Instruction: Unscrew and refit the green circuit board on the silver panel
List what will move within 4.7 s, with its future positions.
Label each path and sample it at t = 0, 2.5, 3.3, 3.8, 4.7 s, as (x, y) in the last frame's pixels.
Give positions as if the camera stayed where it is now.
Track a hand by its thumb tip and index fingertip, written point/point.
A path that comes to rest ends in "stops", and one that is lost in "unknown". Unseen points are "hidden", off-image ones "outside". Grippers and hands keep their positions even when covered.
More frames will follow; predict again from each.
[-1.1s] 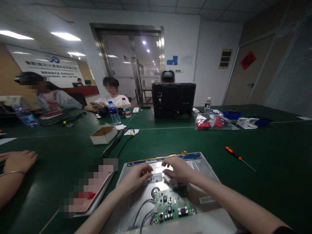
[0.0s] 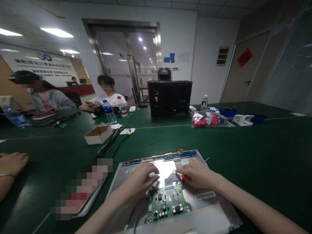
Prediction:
orange and black screwdriver: (187, 177) (192, 185) (177, 170) (183, 161) (187, 163)
left hand: (158, 176)/(159, 177) (135, 226)/(142, 215) (154, 219)/(163, 205) stops
right hand: (184, 178)/(177, 173) (183, 187)/(180, 189) (176, 179)/(171, 172) (180, 164)/(179, 163) (185, 163)/(179, 161)

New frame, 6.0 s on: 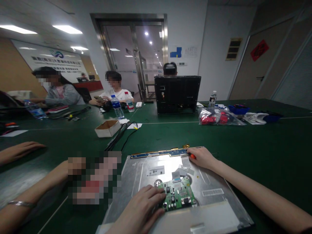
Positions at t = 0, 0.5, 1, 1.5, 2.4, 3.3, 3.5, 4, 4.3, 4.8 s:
orange and black screwdriver: (193, 157) (198, 156) (171, 165) (168, 161) (191, 155) (194, 155) (194, 155) (193, 156) (195, 154) (197, 151)
left hand: (162, 210)/(170, 198) (162, 210)/(170, 199) (151, 197)/(157, 194) (146, 181)/(150, 179) (160, 169)/(161, 170) (159, 169)/(160, 171) (158, 169)/(160, 171) (158, 169)/(160, 171) (159, 170)/(160, 171) (160, 165)/(164, 166)
right hand: (190, 157)/(187, 155) (194, 157)/(193, 157) (166, 169)/(168, 168) (166, 164)/(165, 162) (186, 155)/(186, 157) (188, 158)/(187, 160) stops

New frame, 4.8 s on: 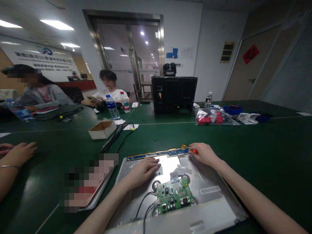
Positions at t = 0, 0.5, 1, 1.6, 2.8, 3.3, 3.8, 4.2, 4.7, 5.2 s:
orange and black screwdriver: (195, 151) (197, 156) (203, 148) (196, 184) (191, 177) (189, 185) (197, 179) (199, 171) (204, 170) (204, 169)
left hand: (159, 167)/(163, 167) (158, 167)/(163, 166) (157, 168)/(160, 167) (150, 209)/(157, 188) (155, 189)/(162, 187) (152, 203)/(159, 189) (157, 211)/(155, 192) (157, 213)/(156, 192) (150, 193)/(149, 174) (150, 183)/(147, 160)
right hand: (190, 154)/(187, 154) (192, 156)/(189, 149) (198, 149)/(191, 142) (194, 207)/(185, 181) (182, 180)/(185, 185) (189, 211)/(181, 184) (196, 198)/(185, 179) (193, 180)/(190, 171) (197, 182)/(200, 168) (198, 182)/(200, 167)

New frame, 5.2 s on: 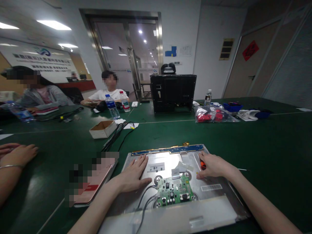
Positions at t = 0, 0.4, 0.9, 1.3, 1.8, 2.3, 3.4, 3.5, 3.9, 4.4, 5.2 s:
orange and black screwdriver: (203, 165) (204, 164) (203, 164) (207, 151) (197, 152) (190, 159) (186, 161) (186, 162) (187, 160) (185, 145) (174, 145)
left hand: (151, 179)/(147, 157) (153, 177)/(150, 157) (157, 167)/(159, 167) (157, 167)/(157, 168) (153, 166)/(155, 166) (158, 172)/(160, 173) (159, 182)/(163, 181) (158, 181)/(163, 179) (160, 179)/(161, 181) (159, 181)/(162, 182) (160, 182)/(163, 181)
right hand: (198, 177)/(200, 163) (199, 176)/(201, 163) (198, 176)/(201, 164) (200, 155)/(197, 153) (195, 133)/(184, 145) (191, 141)/(184, 154) (187, 143)/(182, 155) (187, 143)/(182, 154) (189, 142)/(184, 153) (184, 147)/(185, 146) (178, 134)/(178, 136)

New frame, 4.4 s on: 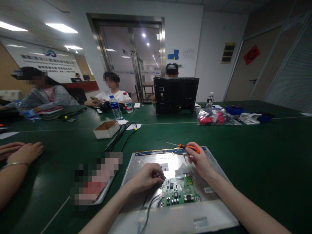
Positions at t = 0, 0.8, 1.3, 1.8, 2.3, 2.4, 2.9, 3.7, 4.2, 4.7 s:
orange and black screwdriver: (188, 147) (177, 147) (170, 153) (165, 155) (164, 156) (164, 156) (164, 158) stops
right hand: (187, 148)/(188, 147) (182, 136)/(181, 138) (167, 149)/(168, 141) (162, 157)/(161, 149) (160, 161)/(159, 152) (160, 161)/(159, 152) (159, 163)/(157, 152) (164, 164)/(156, 153) (160, 165)/(156, 153) (160, 163)/(158, 154)

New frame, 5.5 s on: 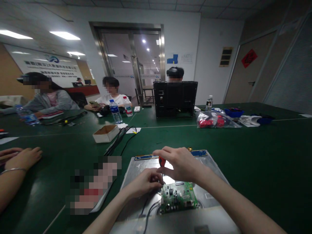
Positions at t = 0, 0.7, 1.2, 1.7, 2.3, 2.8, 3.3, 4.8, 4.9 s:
right hand: (160, 170)/(155, 157) (162, 168)/(157, 156) (162, 167)/(151, 155) (158, 168)/(162, 163) (161, 168)/(151, 157) (160, 168)/(152, 149) (161, 164)/(155, 155) (164, 165)/(157, 158) (163, 165)/(160, 161)

